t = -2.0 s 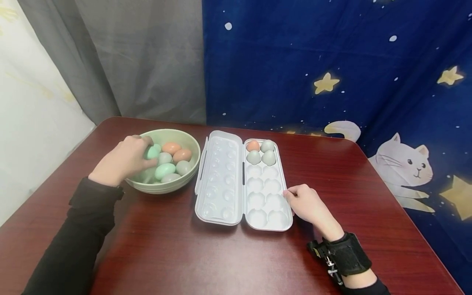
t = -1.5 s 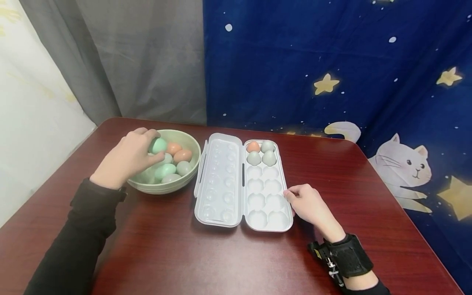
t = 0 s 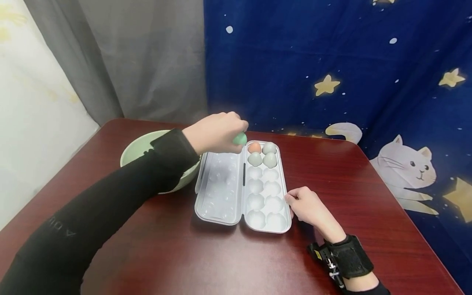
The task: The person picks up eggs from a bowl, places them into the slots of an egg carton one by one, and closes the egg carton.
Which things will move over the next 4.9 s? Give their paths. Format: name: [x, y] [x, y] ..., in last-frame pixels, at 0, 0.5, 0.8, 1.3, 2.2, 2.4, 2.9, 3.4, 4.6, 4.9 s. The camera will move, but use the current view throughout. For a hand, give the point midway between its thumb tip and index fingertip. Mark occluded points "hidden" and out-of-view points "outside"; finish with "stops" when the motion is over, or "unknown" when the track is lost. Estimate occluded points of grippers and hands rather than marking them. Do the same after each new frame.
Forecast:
bright mint green egg: [240, 138] [254, 147] [258, 154] [259, 167] [258, 172] [258, 172] [260, 172] [256, 171] stops
left hand: [242, 141] [257, 150] [260, 158] [262, 168] [263, 169] [262, 170] [263, 171] [272, 164] [217, 156] [198, 159]

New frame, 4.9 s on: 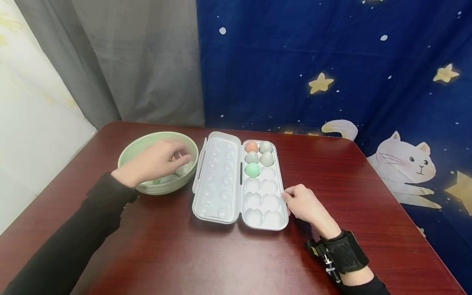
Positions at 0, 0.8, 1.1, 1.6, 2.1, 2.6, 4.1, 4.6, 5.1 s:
pale gray egg: [168, 179] [168, 179] [168, 179] [168, 179] [171, 176] [171, 175] [168, 169] [166, 163] [167, 157]
left hand: [194, 159] [168, 175] [167, 176] [170, 178] [178, 177] [181, 176] [177, 170] [173, 165] [172, 159]

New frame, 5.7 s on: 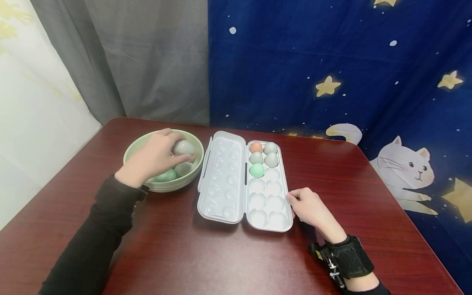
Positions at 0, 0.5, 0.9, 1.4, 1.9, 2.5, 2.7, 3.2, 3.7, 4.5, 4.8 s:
pale gray egg: [184, 149] [194, 150] [204, 153] [211, 157] [216, 160] [226, 161] [228, 160] [240, 158] [250, 158] [267, 166] [271, 168]
left hand: [192, 151] [199, 151] [208, 154] [216, 158] [221, 162] [230, 164] [233, 162] [242, 162] [255, 159] [272, 165] [274, 167]

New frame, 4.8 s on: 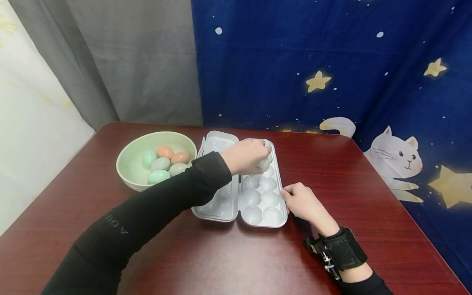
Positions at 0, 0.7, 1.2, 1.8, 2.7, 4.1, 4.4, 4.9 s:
left hand: [266, 164] [269, 166] [269, 169] [270, 168] [259, 161] [167, 171] [166, 177] [165, 177]

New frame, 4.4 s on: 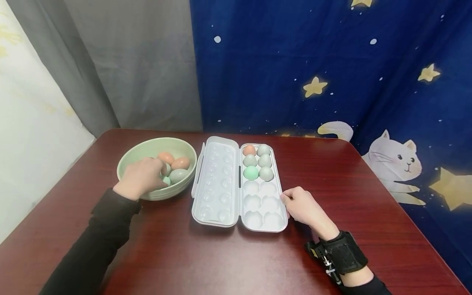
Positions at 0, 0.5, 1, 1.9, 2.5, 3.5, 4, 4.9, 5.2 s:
pale mint green egg: [165, 181] [165, 181] [165, 181] [160, 183] [157, 180] [156, 180] [157, 174] [161, 159] [163, 152]
left hand: [167, 181] [165, 181] [167, 180] [164, 182] [158, 181] [158, 182] [159, 179] [166, 160] [170, 149]

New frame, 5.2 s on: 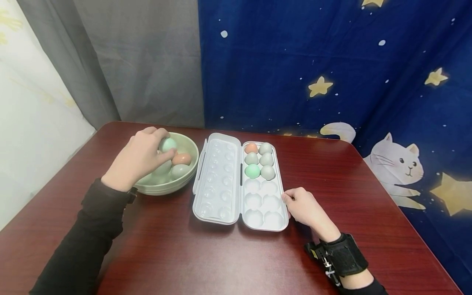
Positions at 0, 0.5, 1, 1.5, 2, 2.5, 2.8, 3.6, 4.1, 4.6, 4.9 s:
pale mint green egg: [168, 147] [186, 146] [203, 152] [231, 158] [243, 165] [253, 172] [254, 178] [255, 184] stops
left hand: [173, 144] [189, 144] [208, 152] [236, 159] [246, 164] [257, 171] [258, 177] [260, 182] stops

